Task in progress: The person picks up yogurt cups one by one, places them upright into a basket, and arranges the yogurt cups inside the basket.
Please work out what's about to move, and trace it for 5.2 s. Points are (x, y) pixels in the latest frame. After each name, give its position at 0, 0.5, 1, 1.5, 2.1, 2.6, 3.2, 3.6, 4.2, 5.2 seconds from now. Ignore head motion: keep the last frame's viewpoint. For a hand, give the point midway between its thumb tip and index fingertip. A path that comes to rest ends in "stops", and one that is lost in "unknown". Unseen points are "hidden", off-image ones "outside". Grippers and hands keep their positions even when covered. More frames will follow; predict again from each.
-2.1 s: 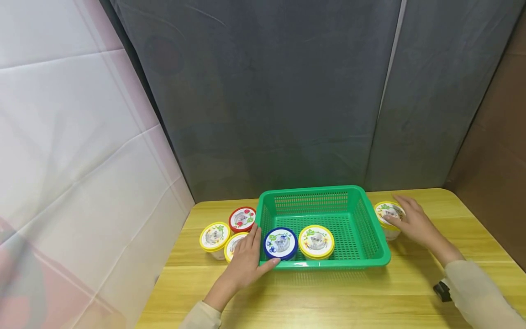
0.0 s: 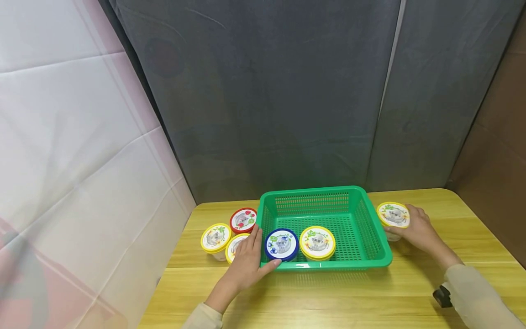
yogurt cup with yellow lid: (393, 219) (398, 213) (405, 204) (403, 198) (387, 196) (368, 206) (357, 218) (355, 226) (354, 235) (351, 241)
right hand: (382, 215) (388, 209) (395, 199) (393, 194) (377, 193) (358, 202) (347, 215) (345, 222) (344, 231) (343, 240)

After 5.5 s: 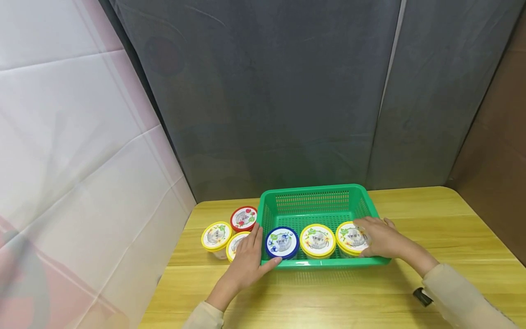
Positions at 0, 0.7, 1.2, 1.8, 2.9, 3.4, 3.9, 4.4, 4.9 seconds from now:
yogurt cup with yellow lid: (238, 249) (238, 249) (238, 249) (238, 249) (243, 251) (241, 255) (233, 254) (230, 242) (235, 225)
right hand: (343, 239) (341, 233) (344, 231) (349, 231) stops

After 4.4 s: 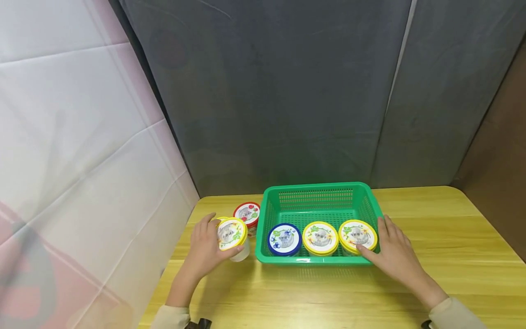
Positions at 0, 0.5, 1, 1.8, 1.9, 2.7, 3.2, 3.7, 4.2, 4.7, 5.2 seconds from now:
yogurt cup with yellow lid: (233, 238) (238, 221) (261, 206) (283, 201) (284, 200) (290, 207) (290, 212) stops
left hand: (220, 234) (226, 217) (249, 200) (270, 194) (271, 193) (278, 202) (279, 206) (278, 206) stops

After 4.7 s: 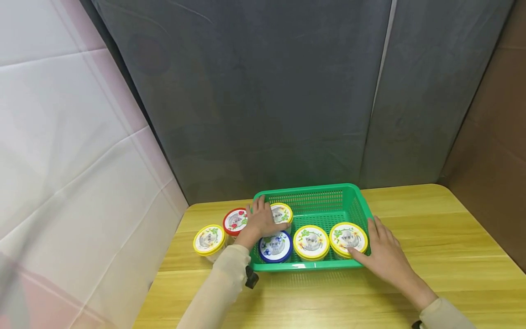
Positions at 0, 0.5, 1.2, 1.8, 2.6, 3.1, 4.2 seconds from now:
yogurt cup with yellow lid: (210, 242) (210, 242) (210, 242) (210, 242) (213, 242) (213, 242) (210, 231)
left hand: (267, 211) (266, 207) (230, 200) (205, 224) (200, 239) (200, 239) (197, 229)

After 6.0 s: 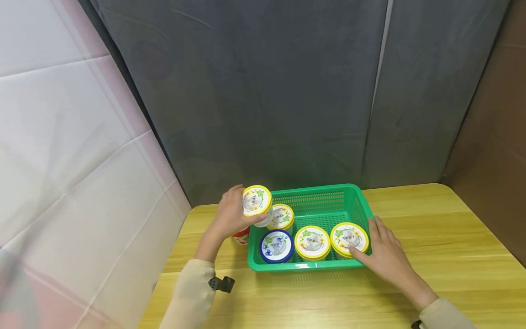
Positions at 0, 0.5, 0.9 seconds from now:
yogurt cup with yellow lid: (257, 205) (271, 203) (284, 202)
left hand: (244, 201) (259, 199) (272, 199)

